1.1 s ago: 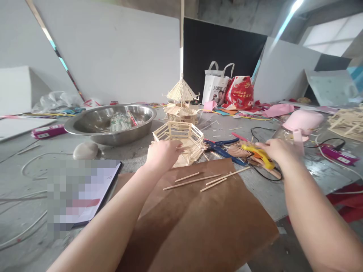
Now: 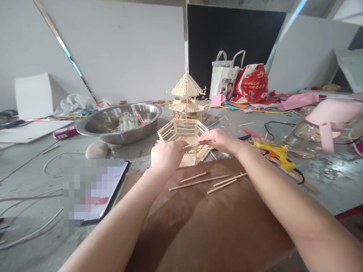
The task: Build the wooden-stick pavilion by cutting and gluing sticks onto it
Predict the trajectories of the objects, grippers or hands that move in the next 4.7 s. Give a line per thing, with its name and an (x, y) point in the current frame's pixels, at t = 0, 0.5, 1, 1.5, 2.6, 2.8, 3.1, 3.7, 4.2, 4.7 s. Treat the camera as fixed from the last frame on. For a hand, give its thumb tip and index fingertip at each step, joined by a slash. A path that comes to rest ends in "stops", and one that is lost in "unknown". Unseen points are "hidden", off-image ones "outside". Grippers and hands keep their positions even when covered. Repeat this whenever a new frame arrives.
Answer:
hexagonal wooden-stick pavilion base: (186, 141) (186, 141) (184, 144) (185, 143) (175, 146) stops
short wooden stick: (189, 147) (181, 144) (152, 137) (165, 163) (121, 144) (159, 153) (174, 155) (174, 151) stops
left hand: (189, 148)/(184, 147) (184, 142)/(179, 137) (154, 142)/(156, 149) (169, 162)/(167, 166) (126, 144)/(129, 138) (159, 150)/(164, 140) (175, 157)/(178, 154) (177, 154)/(175, 154) (177, 153)/(177, 152) (176, 153)/(177, 151)
right hand: (199, 144)/(196, 146) (207, 135)/(199, 133) (212, 143)/(208, 138) (208, 145)/(208, 141) (191, 163)/(187, 160) (190, 158)/(189, 158) (190, 151)/(183, 147) (187, 152)/(181, 150) (220, 127)/(216, 125) (269, 152)/(281, 159)

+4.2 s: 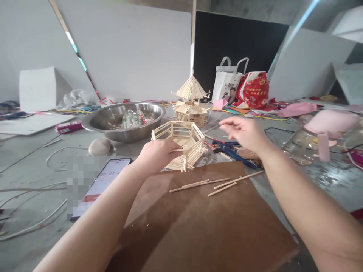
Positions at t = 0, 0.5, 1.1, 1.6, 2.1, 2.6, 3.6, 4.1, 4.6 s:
yellow hot glue gun: (275, 158) (273, 157) (264, 142) (219, 159) (217, 163) (217, 163) (216, 164) (216, 164) (216, 167)
right hand: (225, 129)/(220, 127) (270, 157)/(281, 165) (249, 153)/(247, 149) (213, 170)/(210, 165) (209, 173)/(209, 167) (209, 173)/(210, 168) (209, 173)/(211, 169) (208, 174)/(212, 169) (209, 176)/(214, 172)

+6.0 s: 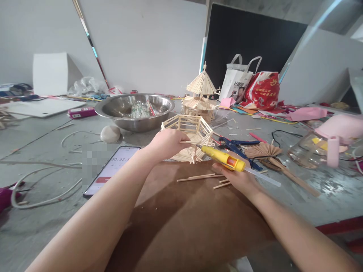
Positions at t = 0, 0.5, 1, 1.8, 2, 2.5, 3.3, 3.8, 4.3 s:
yellow hot glue gun: (225, 158) (225, 158) (225, 158) (226, 158) (224, 158) (225, 161) (229, 159) (283, 140) hidden
left hand: (191, 144)/(189, 145) (191, 144)/(189, 145) (192, 144)/(189, 145) (193, 144)/(190, 144) (193, 144)/(190, 144) (193, 144)/(190, 144) (193, 145)/(192, 139) stops

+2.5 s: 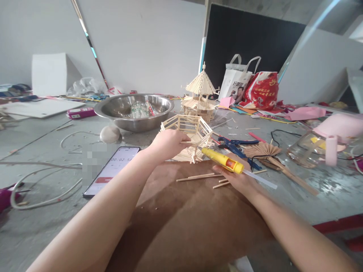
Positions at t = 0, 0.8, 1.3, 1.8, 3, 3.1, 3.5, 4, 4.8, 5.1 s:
yellow hot glue gun: (224, 161) (228, 158) (282, 140) hidden (274, 151) stops
left hand: (192, 144)/(189, 144) (193, 145)/(191, 139) (187, 143)/(189, 135) (184, 144)/(188, 138) (185, 145)/(188, 141) (185, 145)/(189, 140) stops
right hand: (216, 166)/(221, 164) (220, 166)/(223, 163) (275, 139)/(277, 144) unknown

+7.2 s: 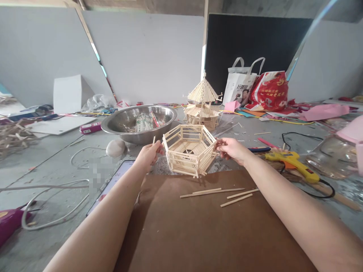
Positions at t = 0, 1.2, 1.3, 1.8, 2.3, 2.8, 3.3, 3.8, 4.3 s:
short wooden stick: (154, 143) (186, 134) (198, 161) (190, 192) (183, 129) (186, 136) (186, 133) (192, 152) (203, 186)
short wooden stick: (207, 191) (207, 191) (207, 191) (207, 191) (207, 191) (207, 191) (207, 191) (214, 184) (217, 179)
left hand: (162, 142)/(163, 148) (190, 139)/(188, 145) (203, 164)/(199, 169) (197, 185)/(195, 185) (184, 133)/(181, 138) (188, 140)/(185, 144) (188, 139)/(185, 141) (203, 146)/(196, 151) (207, 184)/(204, 186)
right hand: (218, 150)/(214, 146) (208, 166)/(207, 170) (208, 179)/(207, 183) (214, 192)/(212, 194) (213, 193)/(214, 193) (212, 192)/(213, 193) (212, 192)/(215, 192) (220, 190)/(223, 190) (216, 188)/(217, 189)

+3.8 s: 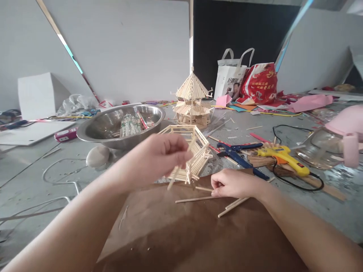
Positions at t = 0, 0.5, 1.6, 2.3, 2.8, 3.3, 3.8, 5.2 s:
short wooden stick: (181, 163) (196, 196) (195, 191) (192, 189) (193, 190) (193, 193) (194, 192) (197, 196)
short wooden stick: (209, 190) (211, 186) (197, 190) (193, 188) (195, 190) (195, 192) (195, 192) (199, 195)
short wooden stick: (233, 207) (233, 207) (233, 207) (233, 207) (230, 203) (216, 194) (212, 176) (201, 194)
left hand: (192, 155)/(185, 161) (200, 194)/(198, 196) (198, 197)/(199, 198) (196, 194)/(194, 197) (196, 196)/(196, 199) (197, 196)/(198, 201) (197, 195)/(198, 200) (200, 200)/(202, 206)
right hand: (215, 195)/(219, 194) (210, 196)/(211, 196) (198, 206)/(192, 203) (233, 188)/(231, 189) (232, 206)/(229, 203) (218, 197)/(216, 196) (211, 176)/(210, 175) (200, 200)/(195, 197)

